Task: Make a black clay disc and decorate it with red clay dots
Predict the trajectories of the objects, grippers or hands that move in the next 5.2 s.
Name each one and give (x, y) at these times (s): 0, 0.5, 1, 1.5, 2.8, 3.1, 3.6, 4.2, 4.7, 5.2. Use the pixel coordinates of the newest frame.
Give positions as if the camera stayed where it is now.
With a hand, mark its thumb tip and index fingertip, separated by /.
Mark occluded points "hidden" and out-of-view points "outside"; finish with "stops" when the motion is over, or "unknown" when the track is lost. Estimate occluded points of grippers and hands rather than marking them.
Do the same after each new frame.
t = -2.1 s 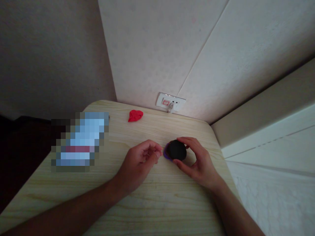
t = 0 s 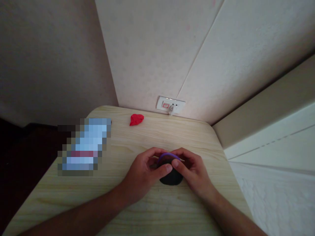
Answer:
black clay disc: (171, 176) (169, 163) (170, 164) (172, 170) (175, 174) (174, 172) (174, 177) (174, 172) (172, 170) (173, 169)
purple and brown clay stack: (168, 159) (169, 156) (170, 152) (172, 161) (173, 159) (172, 156) (172, 159) (172, 155) (172, 153) (172, 152)
left hand: (174, 166)/(171, 156) (169, 158)/(165, 146) (172, 168)/(166, 144) (173, 177)/(173, 155) (171, 172)/(172, 152) (170, 166)/(172, 150) (173, 169)/(174, 154) (172, 164)/(174, 153) (172, 163)/(172, 153) (171, 161)/(171, 151)
right hand: (171, 161)/(168, 158) (173, 162)/(170, 149) (176, 164)/(174, 149) (175, 173)/(174, 155) (179, 169)/(175, 154) (179, 161)/(173, 153) (172, 165)/(169, 157) (177, 161)/(170, 156) (173, 165)/(168, 156) (176, 157)/(168, 155)

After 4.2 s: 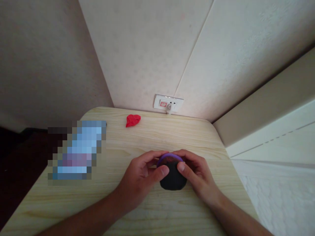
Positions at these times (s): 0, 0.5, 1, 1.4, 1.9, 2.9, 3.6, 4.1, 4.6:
black clay disc: (173, 177) (171, 174) (172, 173) (174, 169) (172, 171) (171, 171) (172, 169) (171, 168) (175, 169)
purple and brown clay stack: (170, 159) (170, 157) (170, 155) (168, 153) (171, 155) (170, 155) (169, 153) (170, 153) (167, 155)
left hand: (171, 168)/(173, 155) (170, 166)/(171, 155) (170, 164)/(170, 152) (169, 162)/(171, 152) (170, 161)/(171, 155) (172, 165)/(171, 154) (171, 163)/(167, 152) (171, 166)/(167, 154) (169, 160)/(169, 153)
right hand: (176, 164)/(169, 159) (172, 169)/(167, 159) (175, 160)/(167, 157) (180, 154)/(171, 154) (170, 165)/(168, 159) (171, 163)/(167, 159) (175, 157)/(167, 155) (170, 163)/(166, 157) (180, 153)/(170, 153)

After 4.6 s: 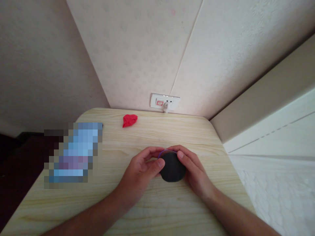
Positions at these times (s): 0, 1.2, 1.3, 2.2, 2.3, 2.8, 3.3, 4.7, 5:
black clay disc: (172, 167) (168, 162) (168, 163) (171, 169) (170, 172) (170, 164) (168, 163) (168, 168) (166, 165)
left hand: (166, 158)/(166, 152) (169, 162)/(168, 150) (171, 166)/(167, 149) (165, 158)/(168, 152) (165, 158)/(167, 153) (165, 158)/(165, 149) (169, 164)/(168, 149) (165, 158)/(164, 151) (170, 167)/(164, 150)
right hand: (177, 151)/(167, 152) (167, 164)/(166, 151) (169, 161)/(165, 152) (174, 152)/(167, 155) (173, 154)/(166, 157) (175, 152)/(166, 151) (167, 167)/(165, 153) (174, 158)/(164, 153) (168, 166)/(164, 152)

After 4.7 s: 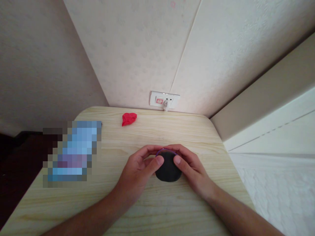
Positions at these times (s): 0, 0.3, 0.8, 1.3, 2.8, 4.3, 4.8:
black clay disc: (168, 167) (166, 164) (170, 163) (170, 166) (168, 163) (165, 161) (168, 161)
left hand: (165, 157)/(164, 150) (170, 166)/(164, 148) (170, 168)/(166, 146) (166, 162)/(166, 145) (169, 166)/(167, 146) stops
right hand: (174, 157)/(164, 152) (168, 165)/(164, 150) (168, 176)/(169, 147) (180, 163)/(171, 145) (170, 170)/(166, 145) (166, 174)/(164, 147) (169, 167)/(166, 146)

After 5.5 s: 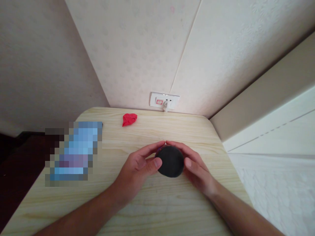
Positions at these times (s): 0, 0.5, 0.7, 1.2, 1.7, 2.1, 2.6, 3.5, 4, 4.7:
black clay disc: (170, 161) (168, 161) (168, 159) (166, 158) (166, 159) (166, 160) (164, 163) (165, 168) (169, 169) (175, 146)
purple and brown clay stack: (162, 149) hidden hidden hidden hidden hidden (171, 152) (164, 158) (165, 157) (164, 150)
left hand: (163, 158)/(166, 143) (161, 153)/(165, 143) (167, 165)/(166, 142) (168, 166)/(165, 142) (170, 171)/(164, 143) (165, 164)/(164, 143) (165, 160)/(164, 145) (168, 174)/(165, 151) (169, 172)/(166, 145) (154, 147)/(158, 147)
right hand: (182, 159)/(169, 143) (178, 156)/(166, 144) (179, 158)/(167, 142) (169, 176)/(167, 143) (168, 179)/(165, 145) (176, 166)/(168, 142) (165, 188)/(167, 146) (170, 175)/(168, 149) (172, 169)/(172, 147) (180, 145)/(174, 146)

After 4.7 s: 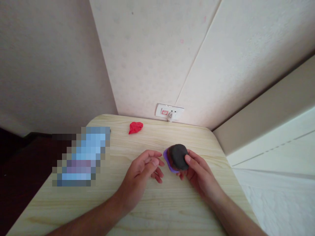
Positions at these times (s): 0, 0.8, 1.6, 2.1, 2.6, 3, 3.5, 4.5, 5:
black clay disc: (180, 157) (176, 162) (183, 166) stops
purple and brown clay stack: (169, 160) (167, 164) (173, 170) (181, 179) stops
red clay lump: (136, 127) (136, 127) (162, 172) (160, 175) (161, 151) (164, 154) (166, 162) (149, 146) (150, 136)
left hand: (160, 157)/(162, 157) (139, 137)/(138, 132) (172, 178)/(175, 165) (167, 181)/(169, 177) (168, 158)/(166, 140) (172, 161)/(171, 148) (169, 157)/(173, 157) (147, 141)/(150, 141) (151, 140)/(151, 141)
right hand: (185, 156)/(178, 157) (181, 157)/(179, 149) (187, 183)/(181, 169) (177, 171)/(171, 174) (198, 130)/(198, 138) (163, 163)/(161, 150) (172, 164)/(169, 156) (146, 156)/(146, 150) (150, 146)/(151, 139)

